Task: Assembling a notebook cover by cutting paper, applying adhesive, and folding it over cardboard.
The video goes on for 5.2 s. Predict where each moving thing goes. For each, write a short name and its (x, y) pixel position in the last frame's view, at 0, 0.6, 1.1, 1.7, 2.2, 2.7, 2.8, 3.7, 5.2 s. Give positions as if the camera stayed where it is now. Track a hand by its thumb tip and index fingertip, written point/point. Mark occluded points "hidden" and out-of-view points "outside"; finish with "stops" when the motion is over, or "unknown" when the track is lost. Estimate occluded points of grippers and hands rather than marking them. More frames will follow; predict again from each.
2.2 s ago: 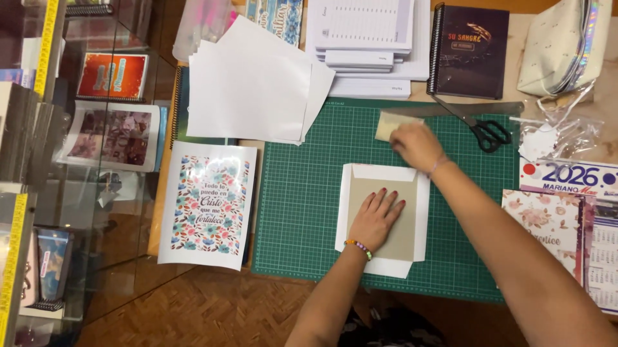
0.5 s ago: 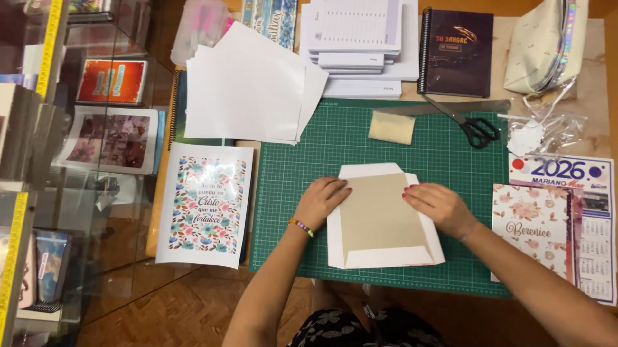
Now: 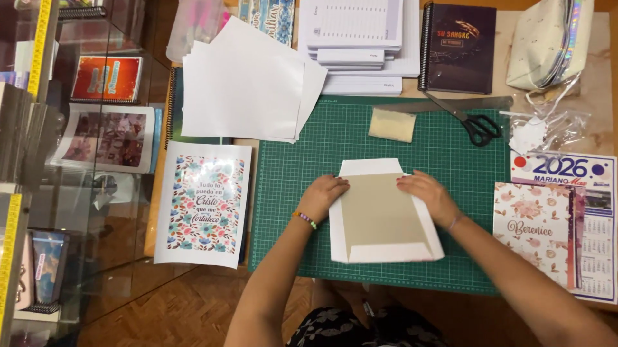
cardboard cover wrapped in floral paper: (382, 212) (386, 152) (384, 214) (370, 207) stops
small beige smoothing pad: (392, 124) (392, 124) (392, 124) (389, 123) (383, 149) (362, 152) (366, 158) (360, 167) (387, 169)
left hand: (342, 191)/(349, 187) (349, 175)/(338, 170) (342, 186)/(349, 180) (397, 230)/(394, 202) (400, 225)/(396, 195) (399, 225)/(394, 195) stops
right hand: (409, 192)/(395, 188) (398, 170)/(410, 148) (410, 189)/(401, 181) (393, 139)/(389, 110) (392, 153)/(385, 148) (372, 152)/(365, 151) (376, 157)/(367, 158) (363, 175)/(350, 168) (390, 177)/(377, 164)

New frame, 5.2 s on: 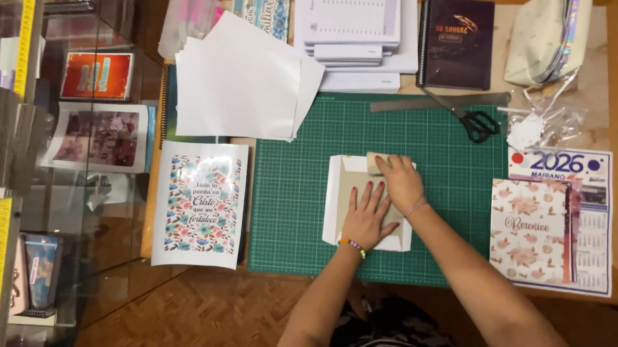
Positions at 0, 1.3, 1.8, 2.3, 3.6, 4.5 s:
cardboard cover wrapped in floral paper: (370, 202) (370, 202) (383, 198) (385, 206) (376, 209) (378, 206)
small beige smoothing pad: (385, 165) (411, 126) (411, 126) (411, 126) (411, 126) (395, 162)
left hand: (398, 224)/(392, 195) (392, 216)/(391, 197) (390, 226)/(393, 216) (335, 204)/(344, 193) (354, 204)/(362, 193) (394, 229)/(384, 190)
right hand: (389, 173)/(376, 160) (382, 158)/(378, 146) (393, 158)/(388, 153) (429, 199)/(423, 184) (427, 150)/(421, 144) (399, 165)/(395, 164)

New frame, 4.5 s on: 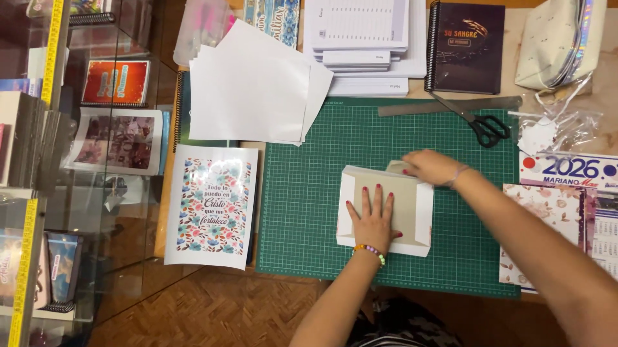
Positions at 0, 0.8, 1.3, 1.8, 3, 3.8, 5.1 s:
small beige smoothing pad: (403, 168) (416, 177) (355, 170) (409, 193) (366, 160) (348, 196) (350, 164)
right hand: (407, 170)/(404, 169) (429, 180)/(423, 178) (362, 169)/(358, 170) (419, 188)/(408, 190) (372, 161)/(370, 163) (351, 198)/(344, 196) (353, 167)/(337, 166)

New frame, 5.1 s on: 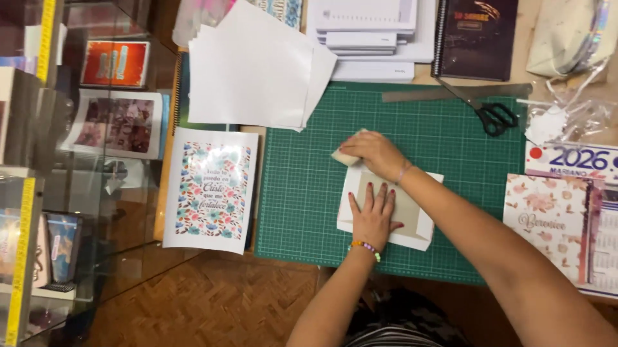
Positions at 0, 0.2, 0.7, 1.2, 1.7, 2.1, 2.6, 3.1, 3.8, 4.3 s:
cardboard cover wrapped in floral paper: (390, 205) (390, 203) (389, 202) (387, 203) (387, 203) (387, 186) (405, 152) (405, 175) (383, 194) (390, 161)
small beige smoothing pad: (352, 149) (379, 162) (433, 157) (412, 124) stops
left hand: (402, 224)/(393, 192) (402, 225)/(393, 191) (402, 224)/(393, 191) (386, 207)/(371, 179) (384, 215)/(359, 182) (369, 191)/(369, 191) (421, 220)/(410, 171) (353, 172)/(353, 172) (343, 189)/(356, 177) (349, 163)/(338, 162)
right hand: (355, 154)/(339, 152) (380, 173)/(364, 171) (444, 153)/(430, 153) (449, 170)/(451, 149) (428, 187)/(438, 175) (425, 157)/(428, 143) (426, 179)/(432, 163) (433, 203)/(436, 182) (428, 199)/(412, 185) (432, 170)/(430, 167)

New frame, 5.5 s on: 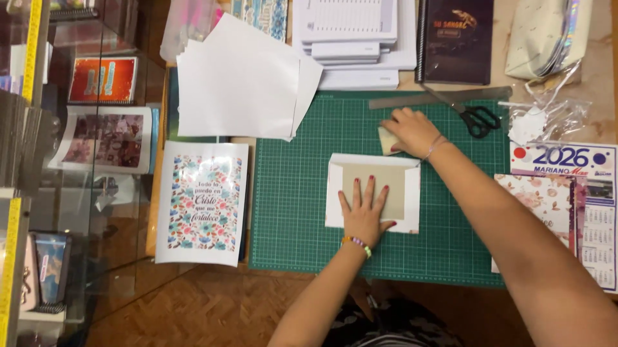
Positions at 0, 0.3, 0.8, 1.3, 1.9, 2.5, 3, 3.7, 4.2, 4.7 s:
small beige smoothing pad: (394, 138) (402, 153) (333, 154) (393, 160) (334, 156) (371, 165) (409, 186) (387, 183) (398, 185) (363, 169)
left hand: (395, 223)/(387, 188) (395, 223)/(387, 187) (394, 221)/(386, 194) (394, 223)/(371, 184) (391, 226)/(373, 190) stops
right hand: (393, 150)/(385, 126) (401, 157)/(396, 151) (335, 158)/(331, 156) (398, 164)/(398, 162) (335, 159)/(331, 158) (378, 167)/(377, 168) (417, 186)/(411, 187) (387, 187)/(384, 182) (396, 189)/(386, 179) (367, 171)/(357, 170)

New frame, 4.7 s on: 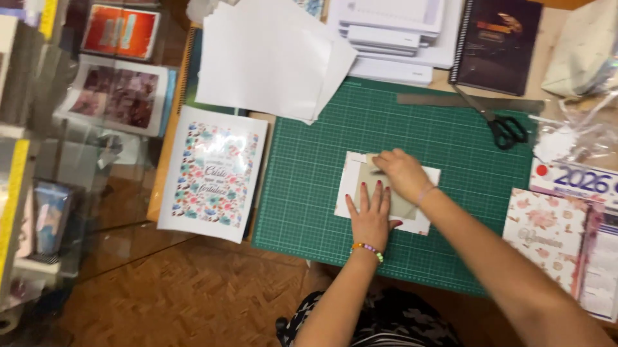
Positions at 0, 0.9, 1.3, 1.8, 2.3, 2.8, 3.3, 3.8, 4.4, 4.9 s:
small beige smoothing pad: (381, 164) (443, 191) (362, 143) (392, 163) (389, 152) (374, 140) (433, 153) (407, 134) stops
left hand: (400, 223)/(388, 189) (399, 223)/(386, 188) (401, 223)/(389, 190) (401, 223)/(388, 190) (401, 222)/(389, 189) (401, 223)/(390, 190) (399, 223)/(387, 189) (372, 197)/(367, 176) (371, 197)/(364, 174) (371, 198)/(363, 171)
right hand: (385, 167)/(374, 165) (448, 192)/(437, 193) (365, 150)/(361, 149) (387, 176)/(375, 172) (391, 167)/(376, 167) (373, 153)/(361, 151) (444, 155)/(425, 149) (430, 187)/(427, 156) (426, 197)/(444, 184) (417, 197)/(421, 185)

